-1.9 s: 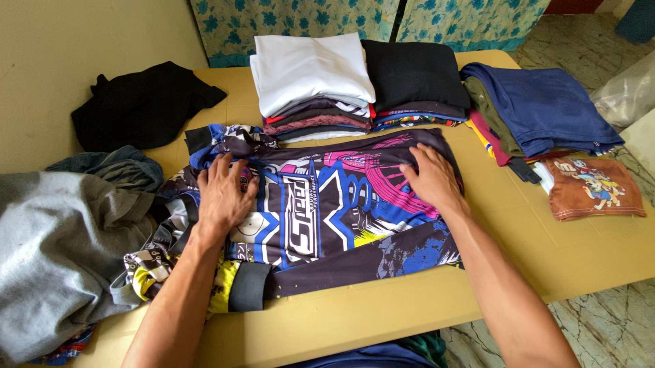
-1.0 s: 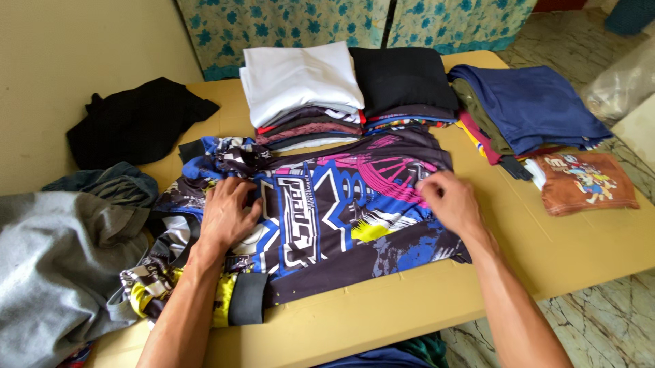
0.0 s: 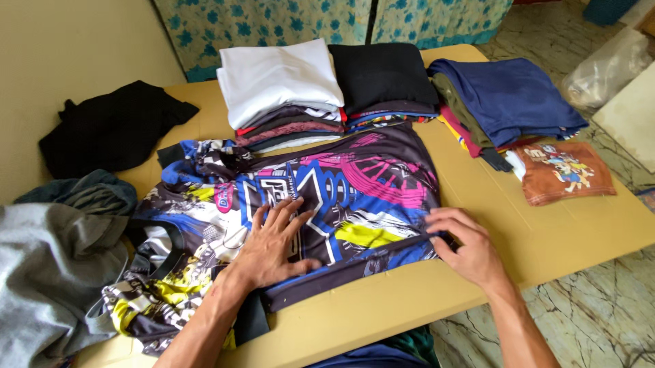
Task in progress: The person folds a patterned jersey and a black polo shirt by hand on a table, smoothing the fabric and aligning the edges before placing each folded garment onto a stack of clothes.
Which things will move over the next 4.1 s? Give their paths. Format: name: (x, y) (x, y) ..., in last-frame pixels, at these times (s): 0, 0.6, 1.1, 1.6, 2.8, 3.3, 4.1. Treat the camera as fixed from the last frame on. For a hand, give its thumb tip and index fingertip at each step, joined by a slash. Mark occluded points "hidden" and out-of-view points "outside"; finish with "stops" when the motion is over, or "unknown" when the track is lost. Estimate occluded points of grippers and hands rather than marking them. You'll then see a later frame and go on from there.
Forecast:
patterned long-sleeve jersey: (292, 220) (292, 223) (289, 221) (292, 216) (289, 211) (291, 217) (303, 228)
left hand: (318, 266)/(310, 211) (319, 298)/(311, 234) (315, 273)/(305, 219) (319, 252)/(309, 208) (310, 279)/(311, 274) (321, 276)/(326, 246) (291, 229)/(274, 196)
right hand: (434, 239)/(431, 231) (444, 237)/(446, 226) (412, 187)/(429, 179) (419, 164)/(438, 149) (460, 238)/(464, 228) (428, 221)/(431, 204) (403, 196)/(420, 171)

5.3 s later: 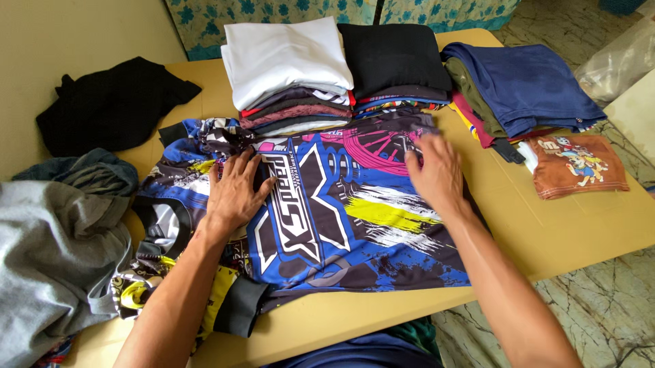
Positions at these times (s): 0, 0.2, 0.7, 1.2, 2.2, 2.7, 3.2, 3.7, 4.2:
patterned long-sleeve jersey: (310, 208) (311, 206) (311, 190) (313, 197) (323, 210) (324, 207) (330, 204) (323, 210) (324, 210)
left hand: (275, 178)/(256, 153) (276, 184)/(258, 166) (280, 187)/(260, 153) (278, 253)/(264, 208) (271, 243)/(251, 205) (230, 206)/(210, 175) (231, 206)/(216, 180) (208, 228)/(186, 195) (214, 210)/(192, 181)
right hand: (408, 157)/(417, 143) (404, 183)/(417, 157) (408, 152)/(415, 134) (432, 185)/(434, 166) (437, 190)/(442, 172) (437, 195)/(446, 168) (399, 170)/(409, 145) (392, 179)/(399, 151) (381, 188)/(387, 159)

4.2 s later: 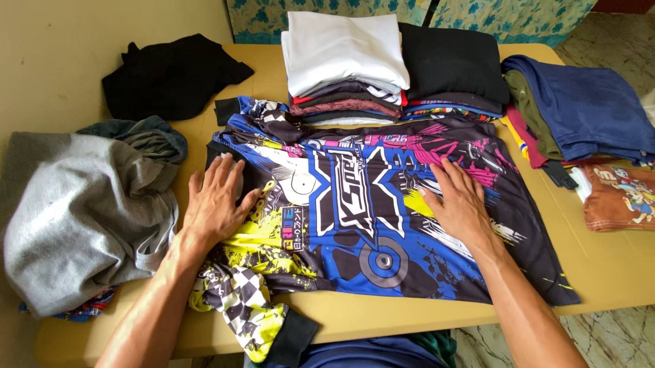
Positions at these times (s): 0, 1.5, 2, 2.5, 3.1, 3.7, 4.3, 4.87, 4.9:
left hand: (257, 189)/(239, 158) (256, 200)/(251, 172) (236, 212)/(228, 186) (234, 208)/(229, 183) (248, 211)/(237, 181) (255, 213)/(240, 177) (297, 252)/(287, 199) (286, 179)/(271, 149) (286, 180)/(272, 150)
right hand: (423, 191)/(433, 163) (273, 239)/(270, 209) (232, 302)/(226, 282) (216, 297)/(215, 292) (332, 211)/(336, 180) (467, 200)/(482, 174) (480, 198)/(492, 175) (470, 191)/(482, 167) (470, 192)/(483, 167)

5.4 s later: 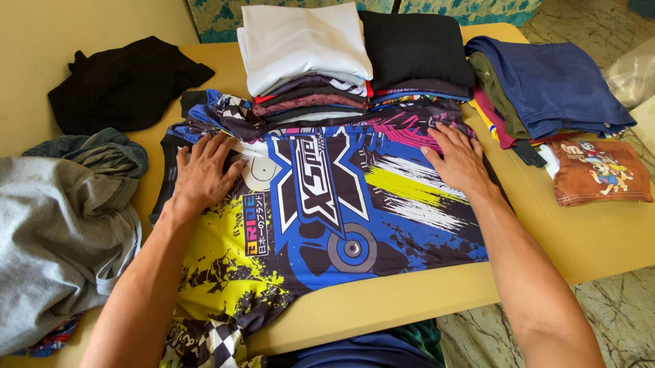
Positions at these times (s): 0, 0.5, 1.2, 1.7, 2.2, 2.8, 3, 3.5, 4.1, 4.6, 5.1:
left hand: (242, 163)/(232, 139) (282, 193)/(271, 162) (316, 218)/(309, 187) (325, 240)/(327, 209) (332, 265)/(332, 236) (338, 285)/(333, 265) (337, 275)/(337, 264) (332, 262)/(334, 256) (308, 273)/(307, 262) (293, 259)/(292, 246) (284, 256)/(285, 238)
right hand: (425, 151)/(432, 130) (421, 180)/(430, 155) (435, 184)/(447, 159) (446, 183)/(458, 164) (452, 206)/(461, 183) (456, 211)/(469, 189) (461, 219)/(469, 207) (451, 280)/(448, 252) (495, 239)/(491, 231) (512, 222)/(506, 214) (516, 212)/(511, 203)

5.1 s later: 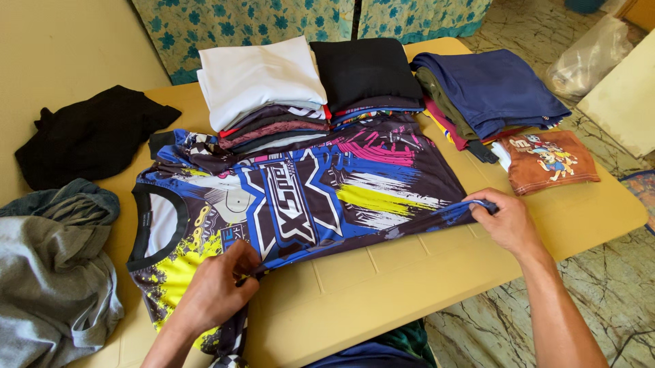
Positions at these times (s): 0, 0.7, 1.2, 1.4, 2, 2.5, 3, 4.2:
patterned long-sleeve jersey: (299, 204) (296, 204) (304, 217) (304, 213) (298, 207) (297, 205) (295, 204) (287, 207)
left hand: (252, 281)/(253, 263) (246, 238)/(251, 235) (243, 281)/(252, 275) (242, 252)/(250, 250) (244, 224)/(241, 222) (248, 229)/(242, 223) (237, 232)/(228, 224) (187, 237)/(193, 230)
right hand: (470, 207)/(465, 200) (448, 182)/(448, 180) (467, 208)/(466, 204) (458, 193)/(461, 187) (440, 173)/(451, 169) (398, 193)/(407, 167) (396, 192)/(408, 163) (243, 210)/(231, 208)

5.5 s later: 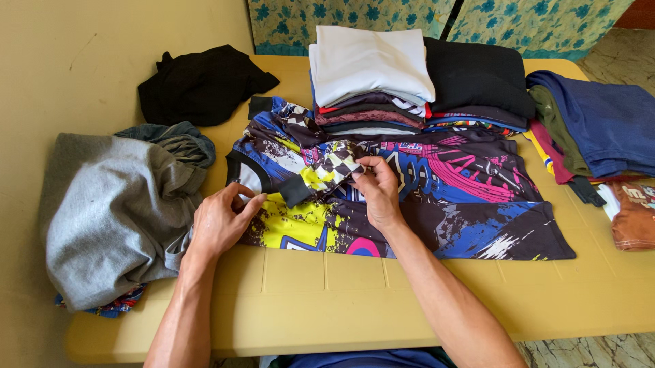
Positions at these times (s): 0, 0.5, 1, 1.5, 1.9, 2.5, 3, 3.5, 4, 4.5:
left hand: (260, 200)/(248, 197) (240, 207)/(244, 199) (237, 213)/(238, 197) (272, 201)/(260, 182) (263, 193)/(258, 188) (271, 206)/(267, 183) (315, 205)/(316, 178) (314, 195)/(313, 173) (310, 192)/(313, 173) (297, 183)/(295, 176)
right hand: (354, 173)/(358, 161) (328, 190)/(329, 164) (344, 154)/(348, 136) (321, 182)/(320, 146) (364, 150)/(360, 144) (411, 190)/(401, 168) (393, 193)/(374, 177) (390, 191)/(374, 177) (389, 194)/(377, 177) (495, 158)/(487, 147)

